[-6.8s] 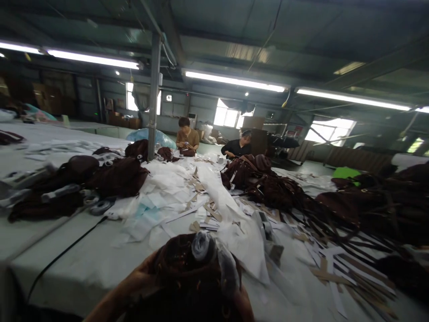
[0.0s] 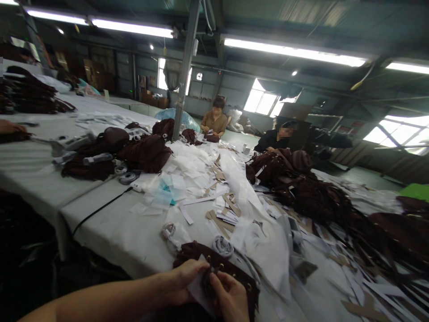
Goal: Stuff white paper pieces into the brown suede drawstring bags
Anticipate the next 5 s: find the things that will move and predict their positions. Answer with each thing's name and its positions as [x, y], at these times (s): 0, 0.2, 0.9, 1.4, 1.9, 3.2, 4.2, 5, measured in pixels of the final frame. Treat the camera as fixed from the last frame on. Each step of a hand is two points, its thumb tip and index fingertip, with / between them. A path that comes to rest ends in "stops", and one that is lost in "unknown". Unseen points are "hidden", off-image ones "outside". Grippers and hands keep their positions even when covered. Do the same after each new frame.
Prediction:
white paper piece: [202, 284] [207, 280] [213, 277] [204, 282] [205, 277] [195, 271] [203, 277] [205, 280]
left hand: [212, 265]/[215, 275] [218, 269]/[218, 270] [215, 280]/[219, 278] [212, 270]/[212, 274] [211, 267]/[211, 276] [204, 273]/[204, 270] [208, 263]/[211, 269] [206, 283]/[214, 274]
right hand: [209, 270]/[209, 273] [216, 279]/[217, 283] [220, 282]/[222, 287] [212, 277]/[207, 282] [207, 281]/[202, 281] [206, 264]/[203, 277] [212, 264]/[210, 280] [209, 265]/[210, 282]

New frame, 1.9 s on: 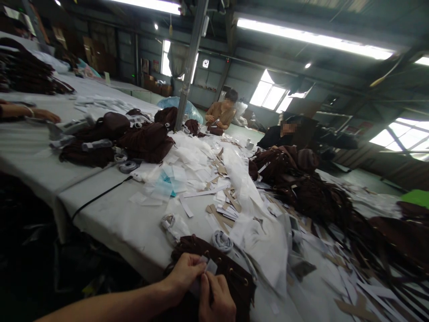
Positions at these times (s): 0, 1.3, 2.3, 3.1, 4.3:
white paper piece: [204, 272] [194, 265] [202, 272] [204, 275] [200, 284]
left hand: [211, 263]/[210, 271] [204, 269]/[203, 265] [208, 259]/[210, 264] [205, 278]/[213, 269] [208, 268]/[208, 284]
right hand: [206, 277]/[201, 275] [206, 260]/[202, 272] [212, 260]/[209, 274] [209, 261]/[209, 277] [208, 266]/[207, 284]

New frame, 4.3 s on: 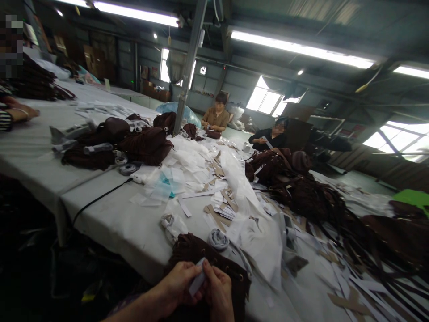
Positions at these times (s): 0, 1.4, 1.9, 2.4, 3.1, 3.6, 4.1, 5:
brown suede fringed drawstring bag: [209, 274] [207, 276] [207, 275] [207, 278] [202, 277] [203, 275] [204, 274] [194, 246]
white paper piece: [198, 277] [199, 277] [200, 276] [200, 272] [197, 281] [193, 277] [197, 274] [198, 267]
left hand: [205, 261]/[206, 277] [205, 268]/[199, 285] [206, 269]/[200, 286] [204, 266]/[200, 283] [203, 279]/[203, 287] [202, 272]/[200, 282] [199, 264]/[201, 277] unknown
right hand: [206, 259]/[205, 277] [303, 247]/[304, 257] [306, 273]/[303, 281] unknown

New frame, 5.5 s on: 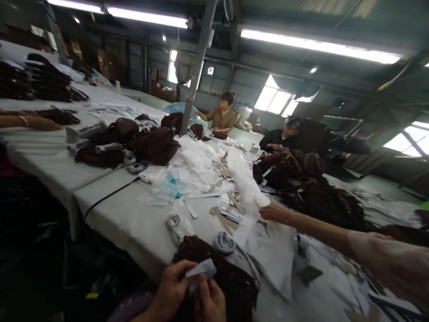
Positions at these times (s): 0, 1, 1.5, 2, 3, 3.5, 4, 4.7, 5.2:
white paper piece: [202, 271] [201, 271] [200, 273] [200, 271] [201, 281] [200, 282] [200, 282] [201, 274] [201, 274]
left hand: [199, 273]/[200, 268] [193, 276]/[198, 278] [192, 285]/[199, 298] [200, 275]/[197, 284] [202, 281]/[194, 295] unknown
right hand: [203, 276]/[195, 280] [200, 271]/[194, 278] [206, 271]/[196, 284] [201, 267]/[195, 280] [322, 260]/[314, 268] [324, 269]/[322, 277] [320, 294]/[319, 306] [200, 274]/[199, 295] [201, 273]/[203, 301]

